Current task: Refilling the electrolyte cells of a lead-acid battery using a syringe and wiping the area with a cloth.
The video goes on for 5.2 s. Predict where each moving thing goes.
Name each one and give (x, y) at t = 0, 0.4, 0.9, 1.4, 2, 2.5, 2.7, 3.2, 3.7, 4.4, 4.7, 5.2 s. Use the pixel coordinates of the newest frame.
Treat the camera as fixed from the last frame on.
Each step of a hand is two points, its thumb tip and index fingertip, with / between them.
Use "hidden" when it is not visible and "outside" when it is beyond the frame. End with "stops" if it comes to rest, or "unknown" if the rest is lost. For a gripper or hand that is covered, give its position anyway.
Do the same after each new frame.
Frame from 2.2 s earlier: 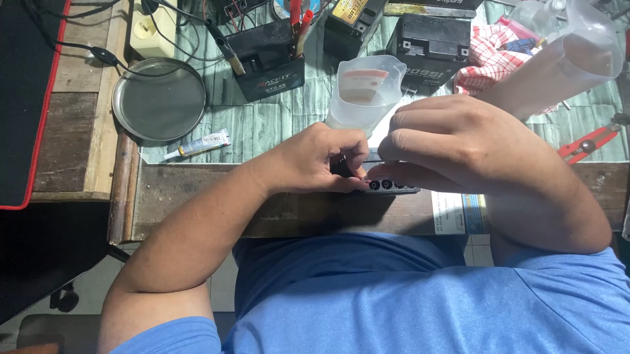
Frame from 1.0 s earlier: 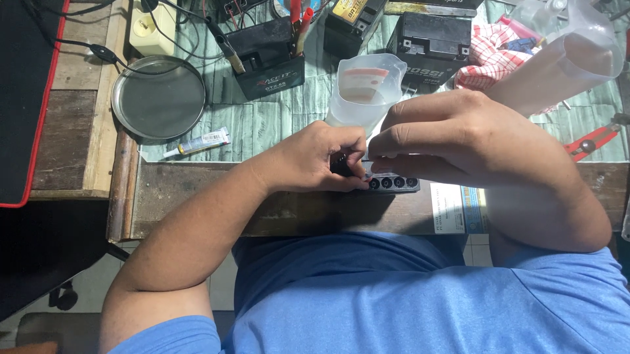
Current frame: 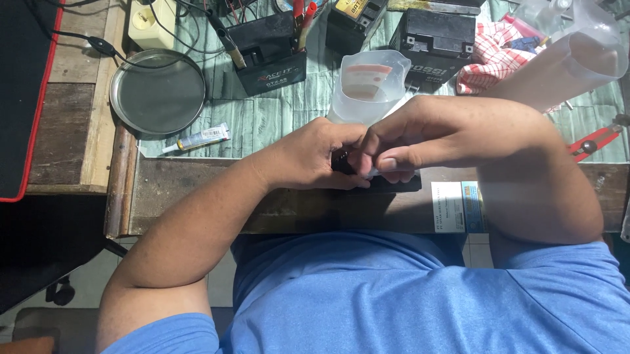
thin clear plastic syringe: (373, 171) (370, 174) (374, 169) (372, 167) (377, 168) (392, 167) (398, 166) (379, 167) (375, 169) (375, 169) (373, 170) (368, 168)
left hand: (367, 186)/(364, 166) (367, 186)/(362, 165) (365, 184)/(374, 175) (363, 184)/(373, 161) (362, 182)/(361, 168) (366, 182)/(361, 170) (365, 179)/(362, 170) (363, 184)/(361, 168) (363, 182)/(363, 168) (365, 183)/(363, 166) (361, 179)/(363, 167) (370, 181)/(377, 170)
right hand: (384, 165)/(367, 181) (377, 170)/(365, 181) (390, 169)/(372, 161) (380, 174)/(394, 163) (388, 164)/(422, 163) (411, 161)/(434, 162) (423, 158)/(435, 159) (391, 161)/(398, 156) (388, 161)/(417, 161) (381, 175)/(398, 161) (386, 178)/(393, 171) (384, 177)/(391, 168)

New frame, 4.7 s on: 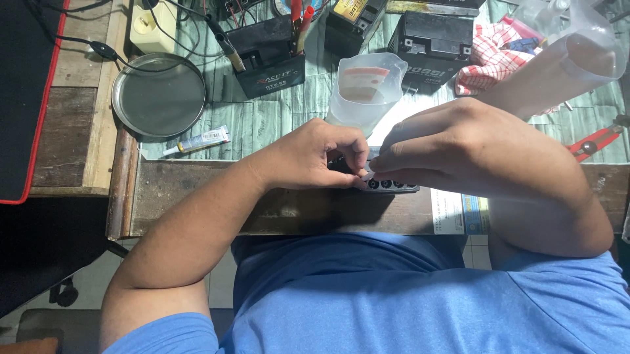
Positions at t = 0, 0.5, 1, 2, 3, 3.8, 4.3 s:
thin clear plastic syringe: (369, 172) (364, 170) (354, 163) (364, 164) (375, 170) stops
left hand: (359, 181)/(360, 169) (366, 183)/(373, 172) (363, 174)/(366, 177) (368, 179)/(380, 170) (366, 177)/(372, 169) (365, 176)/(376, 166) (367, 178)/(379, 169)
right hand: (381, 181)/(388, 173) (379, 179)/(386, 170) (380, 182)/(368, 169) (401, 170)/(376, 167) (408, 163)/(385, 165) (412, 168)/(393, 160) (409, 169)/(393, 150)

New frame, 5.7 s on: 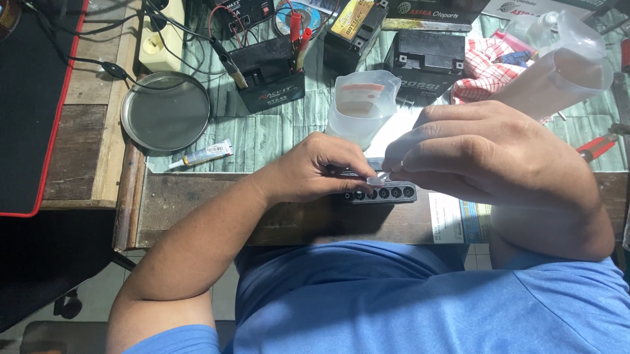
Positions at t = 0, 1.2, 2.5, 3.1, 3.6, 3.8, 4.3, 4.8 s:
thin clear plastic syringe: (379, 178) (387, 175) (382, 177) (382, 181) (385, 182) (406, 171) (511, 59) (421, 87)
left hand: (364, 188)/(376, 181) (367, 189)/(378, 184) (367, 195)/(370, 175) (361, 196)/(352, 181) (343, 172)/(339, 167) (341, 156)/(335, 163) (336, 133)/(332, 150) (318, 117)/(321, 140)
right hand: (411, 180)/(405, 159) (412, 174)/(418, 153) (426, 155)/(388, 124) (400, 179)/(356, 179) (400, 180)/(367, 175) (432, 164)/(384, 162) (615, 48)/(532, 29) (471, 71)/(415, 59)

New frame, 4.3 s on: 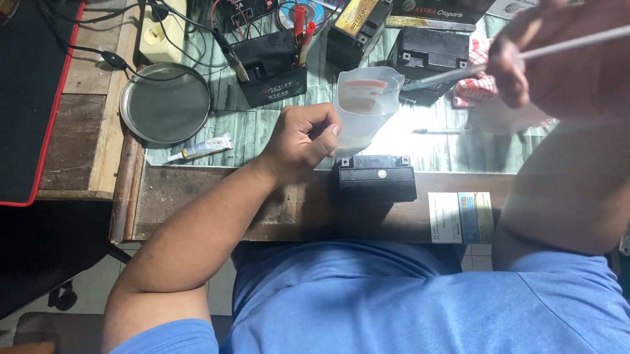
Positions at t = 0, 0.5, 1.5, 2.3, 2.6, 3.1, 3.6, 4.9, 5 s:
thin clear plastic syringe: (517, 56) (425, 83) (405, 85) (413, 177) (387, 185) (369, 187) (368, 185) (372, 187) (375, 184)
left hand: (338, 128)/(333, 145) (319, 111)/(322, 135) (319, 112)/(323, 138) (321, 116)/(323, 139) (321, 115)/(324, 140) (325, 119)/(324, 142) (331, 140)/(327, 148) (362, 199)/(359, 192) (361, 203)/(364, 190)
right hand: (623, 46)/(539, 25) (476, 67)/(420, 54) (426, 78)/(429, 65) (407, 177)/(435, 188) (392, 187)/(400, 190) (376, 190)/(383, 187) (371, 185)/(370, 184) (412, 165)/(398, 136) (401, 126)/(389, 111)

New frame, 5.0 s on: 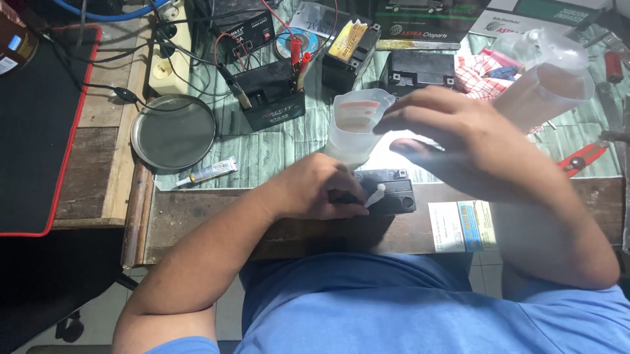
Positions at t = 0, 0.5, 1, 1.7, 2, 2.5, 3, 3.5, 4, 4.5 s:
left hand: (362, 216)/(364, 204) (360, 212)/(363, 206) (359, 212)/(364, 208) (370, 212)/(359, 201) (367, 213)/(347, 199) (367, 211)/(346, 195) (368, 214)/(349, 195) (369, 214)/(359, 196) stops
right hand: (393, 142)/(381, 129) (394, 199)/(384, 192) (387, 200)/(387, 200) (387, 205)/(366, 192) (382, 203)/(362, 192) (377, 205)/(374, 191) (383, 200)/(393, 189) (392, 193)/(399, 187) (398, 186)/(391, 184) (406, 181)/(395, 172)

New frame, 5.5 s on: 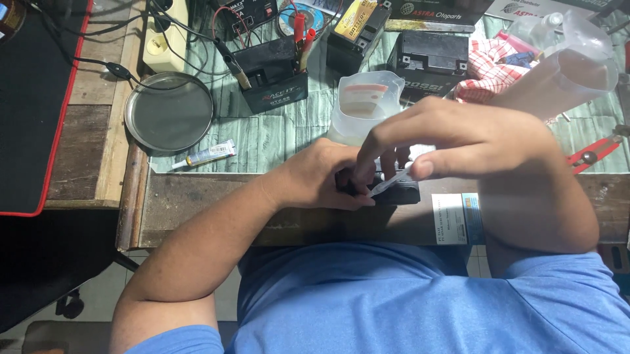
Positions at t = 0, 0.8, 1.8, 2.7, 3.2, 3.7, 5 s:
thin clear plastic syringe: (391, 182) (403, 181) (445, 66) (405, 92) (398, 94) (457, 49) (383, 178)
left hand: (368, 204)/(364, 184) (341, 178)/(358, 175) (299, 107)/(316, 106) (301, 107)/(318, 107) (294, 103)/(318, 110) (298, 105)/(318, 111) (319, 147)/(324, 156)
right hand: (415, 172)/(364, 186) (439, 172)/(374, 186) (520, 16)/(434, 29) (444, 78)/(418, 39) (426, 83)/(420, 47) (503, 56)/(513, 45) (398, 179)/(394, 171)

